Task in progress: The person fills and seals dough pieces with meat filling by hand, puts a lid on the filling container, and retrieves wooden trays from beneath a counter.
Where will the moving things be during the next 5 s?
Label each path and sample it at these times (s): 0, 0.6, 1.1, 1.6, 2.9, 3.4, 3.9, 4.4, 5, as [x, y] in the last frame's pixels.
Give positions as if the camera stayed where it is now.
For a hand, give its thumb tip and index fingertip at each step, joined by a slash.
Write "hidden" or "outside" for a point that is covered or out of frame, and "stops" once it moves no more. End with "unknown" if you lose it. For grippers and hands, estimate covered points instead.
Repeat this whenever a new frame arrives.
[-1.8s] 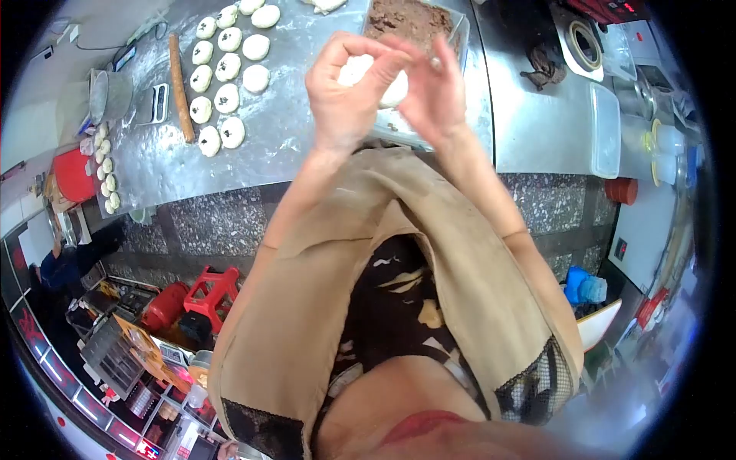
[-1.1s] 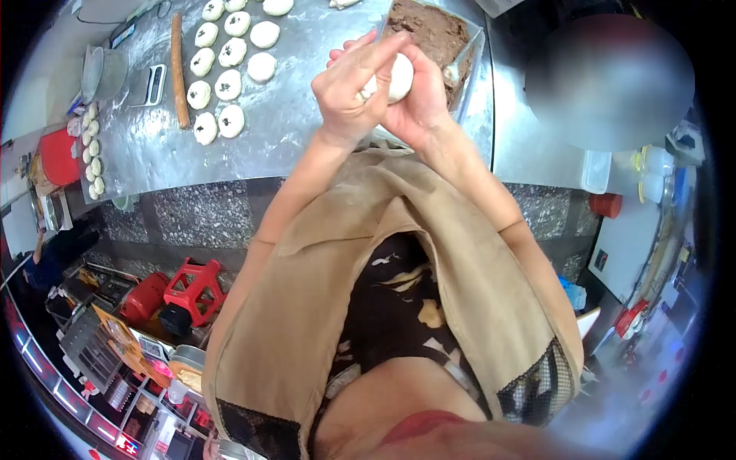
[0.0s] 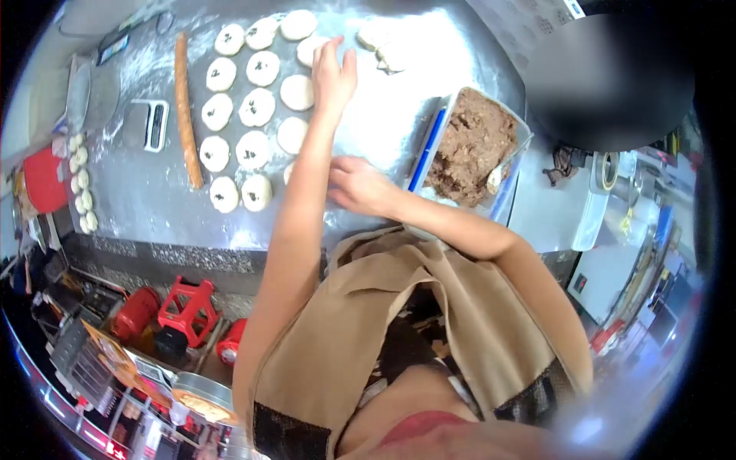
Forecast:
white filled dough bun: [296, 175] [310, 190] stops
white dough piece: [394, 54] [472, 118] [529, 253] [536, 280] [514, 213] [513, 218] [504, 204] [460, 200] [370, 197]
metal spoon: [504, 166] [504, 166] [504, 166] [504, 166] [504, 166] [504, 166] [504, 166] [504, 166] [515, 181]
left hand: [352, 51]/[339, 37] [492, 148]/[479, 103] [552, 338]/[574, 275] [553, 342]/[575, 313] [523, 237]/[543, 227] [521, 244]/[546, 230] [521, 235]/[538, 217] [479, 223]/[480, 185] [371, 204]/[372, 186]
right hand: [335, 191]/[326, 177] [551, 167]/[537, 141] [581, 259]/[553, 242] [563, 301]/[570, 274] [544, 242]/[546, 227] [539, 244]/[544, 231] [524, 231]/[526, 213] [485, 230]/[484, 217] [516, 175]/[516, 174]

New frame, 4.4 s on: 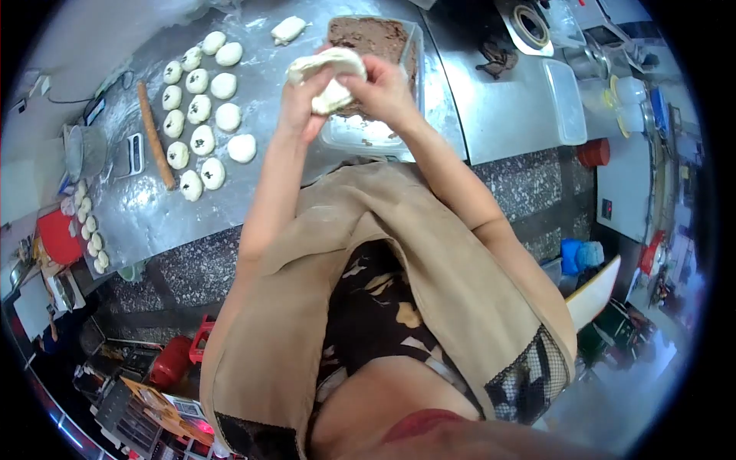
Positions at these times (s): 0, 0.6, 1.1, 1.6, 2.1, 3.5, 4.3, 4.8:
white dough piece: [328, 78] [285, 131] [313, 131] [314, 129] [327, 109] [309, 79] [335, 93] [343, 97]
metal spoon: [406, 52] [401, 56] [360, 91] [342, 93] [369, 84] [398, 84] [426, 77] [426, 77]
left hand: [331, 75]/[324, 51] [273, 126]/[277, 117] [302, 122]/[310, 115] [306, 118]/[314, 110] [303, 97]/[325, 90] [287, 66]/[306, 62] [341, 83]/[341, 74] [334, 84]/[332, 70]
right hand: [342, 78]/[342, 73] [398, 50]/[404, 53] [361, 99]/[363, 90] [344, 94]/[347, 91] [385, 97]/[381, 83] [410, 94]/[401, 77] [360, 93]/[360, 84] [367, 92]/[366, 83]

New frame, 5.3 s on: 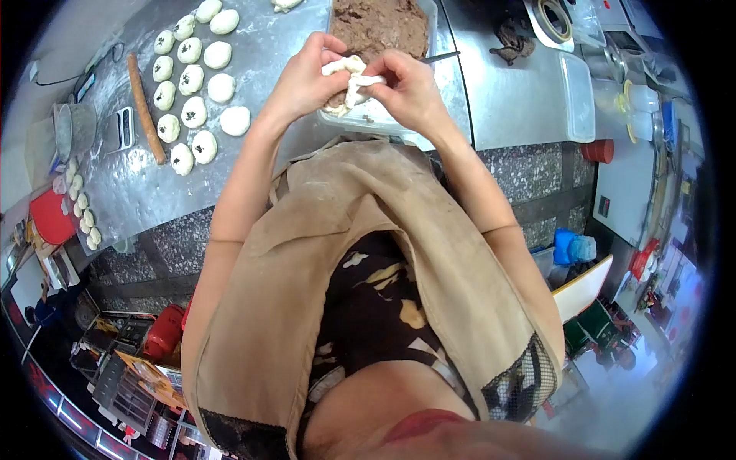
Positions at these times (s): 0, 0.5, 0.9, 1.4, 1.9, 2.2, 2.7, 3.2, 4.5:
white dough piece: [348, 84] [346, 65] [360, 59] [348, 86] [377, 72] [393, 68] [376, 56] [331, 49] outside
left hand: [345, 73]/[342, 48] [338, 55]/[333, 31] [366, 87]/[344, 24] [364, 106]/[336, 70] [403, 69]/[394, 71] [416, 67]/[385, 59] [391, 59]/[377, 10] [312, 29]/[319, 2] [235, 33]/[228, 27]
right hand: [366, 88]/[368, 73] [362, 77]/[374, 73] [374, 60]/[381, 50] [362, 79]/[360, 74] [424, 18]/[384, 15] [408, 39]/[365, 28] [393, 31]/[354, 20] [351, 24]/[326, 21] outside

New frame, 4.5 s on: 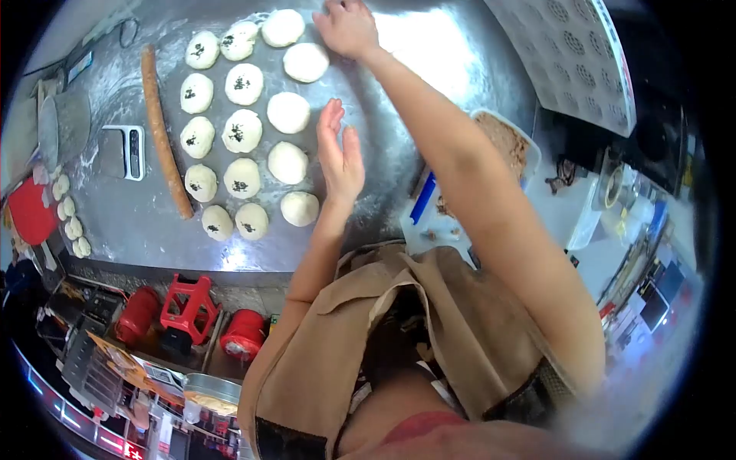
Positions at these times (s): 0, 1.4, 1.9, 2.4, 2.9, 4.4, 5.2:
white dough piece: [336, 6] [469, 229] stops
white dough piece: hidden [495, 280] [520, 297] [515, 288] [505, 272] [490, 240] [399, 241]
metal spoon: [526, 238] [526, 238] [526, 238] [526, 238] [526, 238] [526, 238] [506, 226]
left hand: [347, 128]/[331, 104] [500, 358]/[515, 316] [533, 387]/[555, 323] [517, 333]/[545, 335] [522, 329]/[535, 316] [514, 284]/[522, 262] [405, 247]/[407, 226]
right hand: [318, 18]/[336, 1] [569, 318]/[556, 282] [549, 324]/[538, 306] [521, 325]/[525, 299] [531, 294]/[534, 281] [513, 271]/[514, 251] [504, 234]/[504, 232]

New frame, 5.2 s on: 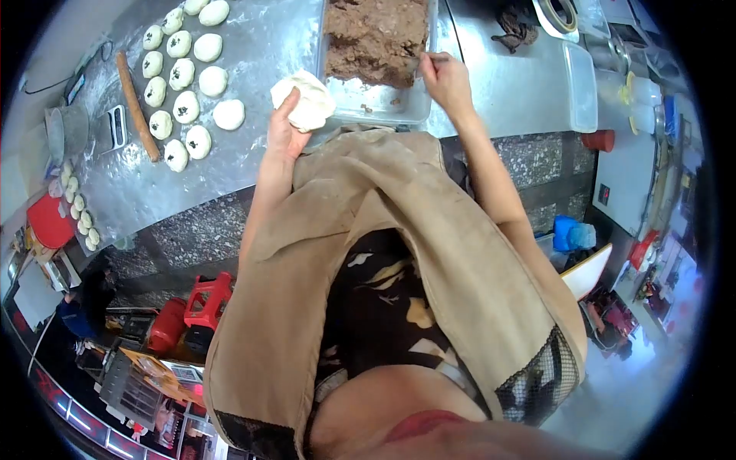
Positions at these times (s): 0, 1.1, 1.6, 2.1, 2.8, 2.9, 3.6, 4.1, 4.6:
white dough piece: [304, 100] [305, 99] [334, 63] [332, 32] [345, 41] [344, 39] [347, 44] [354, 42] [346, 48]
metal spoon: [430, 59] [358, 64] [374, 73] [403, 75] [402, 64] [411, 55] [376, 51] [375, 47] [402, 47]
left hand: [294, 90]/[302, 79] [299, 88]/[307, 78] [298, 39]/[343, 32] [294, 27]/[327, 12] [299, 24]/[339, 12] [278, 29]/[339, 10] [324, 36]/[341, 20] [291, 29]/[349, 13] [287, 39]/[343, 22]
right hand: [421, 58]/[426, 63] [366, 54]/[359, 57] [374, 92]/[374, 75] [408, 102]/[410, 84] [408, 56]/[397, 50] [428, 45]/[405, 42] [382, 77]/[379, 56] [376, 75]/[372, 55] [407, 66]/[407, 45]

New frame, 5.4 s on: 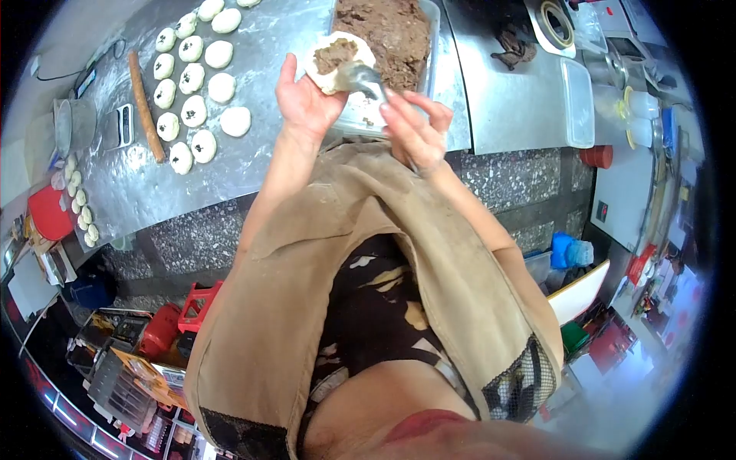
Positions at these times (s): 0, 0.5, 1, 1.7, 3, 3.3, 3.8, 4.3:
white dough piece: [338, 61] [342, 67] [348, 77] [366, 74] [376, 89] [424, 80] [429, 77] [473, 106]
metal spoon: [381, 95] [423, 69] hidden hidden hidden hidden hidden hidden
left hand: [289, 56]/[336, 39] [335, 59]/[339, 41] [345, 62]/[354, 49] [392, 133]/[334, 32] [425, 92]/[400, 84] [461, 137]/[432, 26] [455, 93]/[441, 26] [512, 126]/[501, 95]
right hand: [380, 122]/[378, 108] [423, 67]/[427, 64] [388, 92]/[379, 83] [405, 70]/[398, 64] [429, 60]/[383, 58] [439, 57]/[404, 38] [446, 53]/[411, 41] [497, 79]/[467, 54]

